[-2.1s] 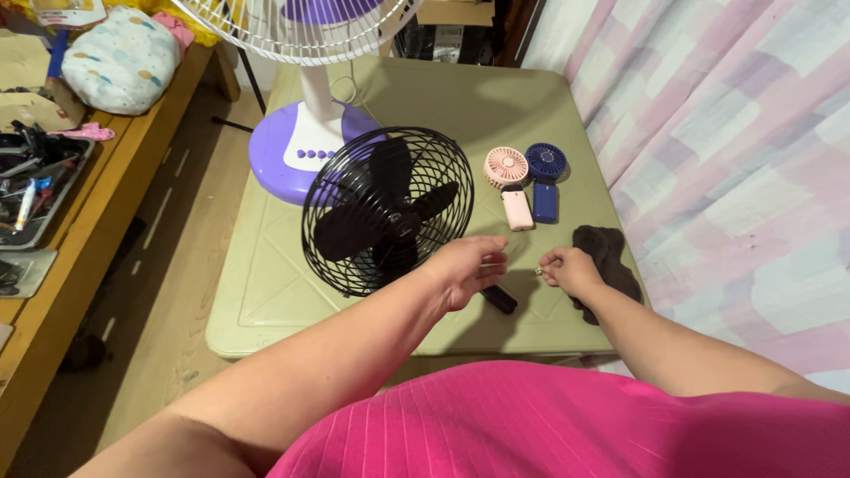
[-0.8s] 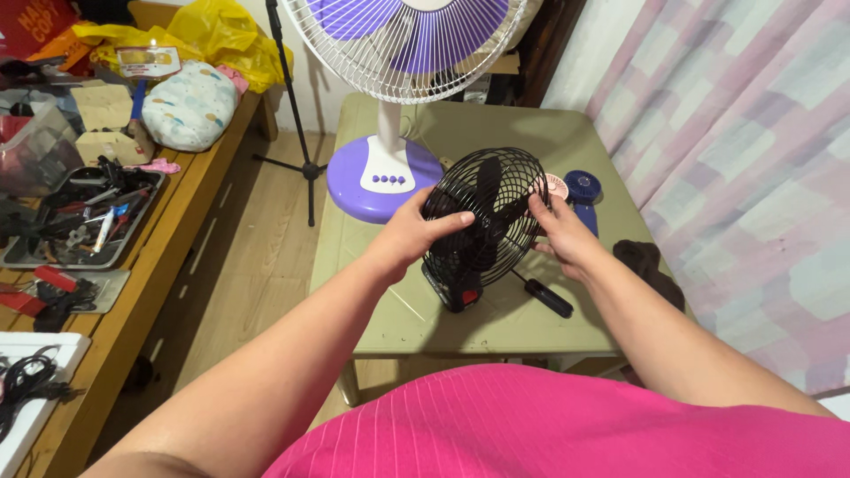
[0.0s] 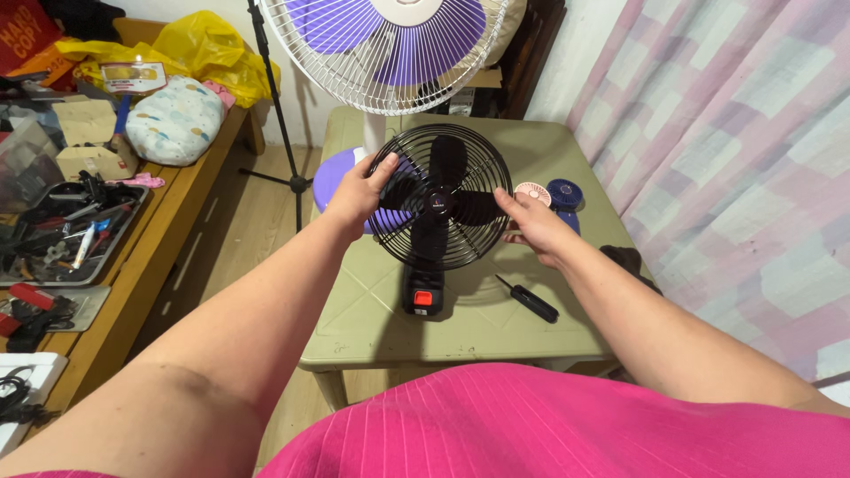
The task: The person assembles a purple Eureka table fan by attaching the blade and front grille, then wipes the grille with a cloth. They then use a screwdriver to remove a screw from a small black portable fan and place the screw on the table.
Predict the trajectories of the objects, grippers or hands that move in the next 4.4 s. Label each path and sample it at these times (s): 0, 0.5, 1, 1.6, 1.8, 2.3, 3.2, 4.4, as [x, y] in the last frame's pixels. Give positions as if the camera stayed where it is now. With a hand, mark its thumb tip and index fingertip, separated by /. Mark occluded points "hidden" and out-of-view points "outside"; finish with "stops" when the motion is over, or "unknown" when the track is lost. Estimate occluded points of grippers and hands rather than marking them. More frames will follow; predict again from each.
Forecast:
black portable fan: [438, 212] [442, 223] [446, 210] [458, 230] [456, 238] [438, 242] [437, 246] [457, 245]
left hand: [394, 157]/[396, 154] [396, 172]/[403, 168] [390, 202]/[398, 214] [428, 221]/[416, 236] [436, 229]/[431, 246] [444, 229]/[412, 229] [440, 231]/[398, 233] [462, 237]/[419, 219]
right hand: [499, 189]/[497, 209] [482, 225]/[488, 190] [488, 193]/[494, 182] [519, 215]/[502, 223] [513, 222]/[493, 233] [515, 242]/[461, 264] [486, 267]/[478, 268] [508, 268]/[486, 265]

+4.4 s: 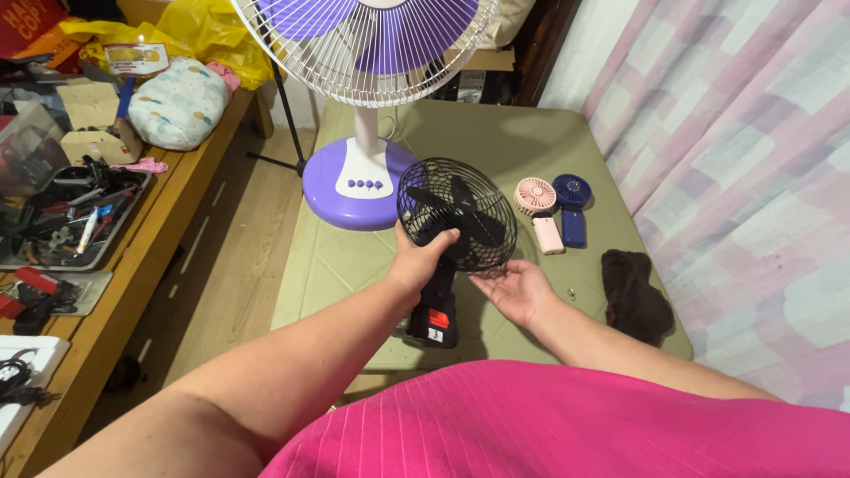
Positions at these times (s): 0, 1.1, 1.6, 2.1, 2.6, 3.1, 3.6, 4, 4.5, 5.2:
black portable fan: [452, 239] [464, 230] [463, 231] [463, 230] [465, 230] [464, 230] [460, 233] [457, 235] [454, 234] [392, 238]
left hand: [454, 232]/[412, 210] [458, 221]/[425, 229] [459, 220]/[428, 225] [458, 222]/[427, 224] [459, 224]/[427, 222] [458, 224]/[425, 222] [455, 227]/[423, 225] [452, 229]/[419, 227] [455, 230]/[416, 222] [428, 251]/[368, 209]
right hand: [507, 262]/[484, 258] [512, 242]/[506, 249] [512, 240]/[498, 251] [530, 227]/[495, 259] [532, 228]/[501, 256] [532, 229]/[503, 256] [507, 257]/[502, 258] [559, 273]/[559, 269] [551, 257]/[550, 252] [478, 258]/[473, 255]

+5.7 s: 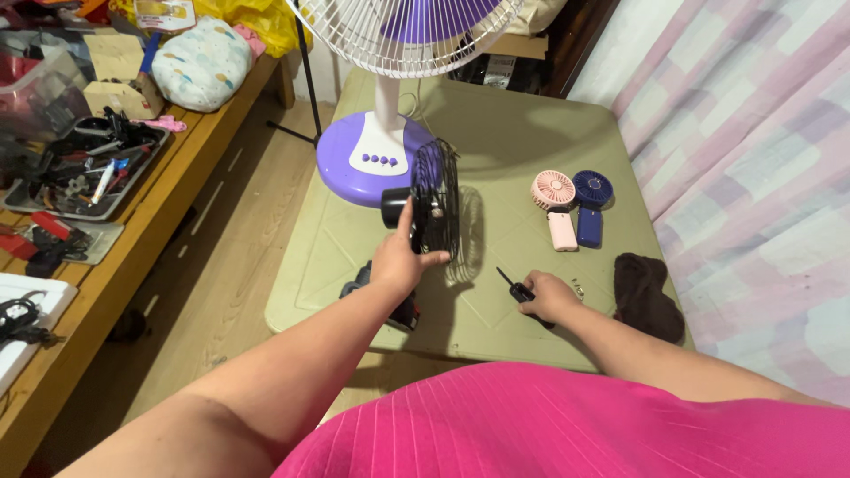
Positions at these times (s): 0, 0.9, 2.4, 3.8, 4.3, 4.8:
black screwdriver: [523, 295] [464, 230] [456, 236] [434, 234] [459, 231] [444, 209]
left hand: [446, 260]/[407, 196] [455, 230]/[420, 198] [451, 225]/[427, 198] stops
right hand: [522, 310]/[530, 287] [485, 247]/[487, 237] [482, 253]/[484, 243] [474, 257]/[479, 239] [491, 256]/[508, 215] [494, 237]/[487, 209]

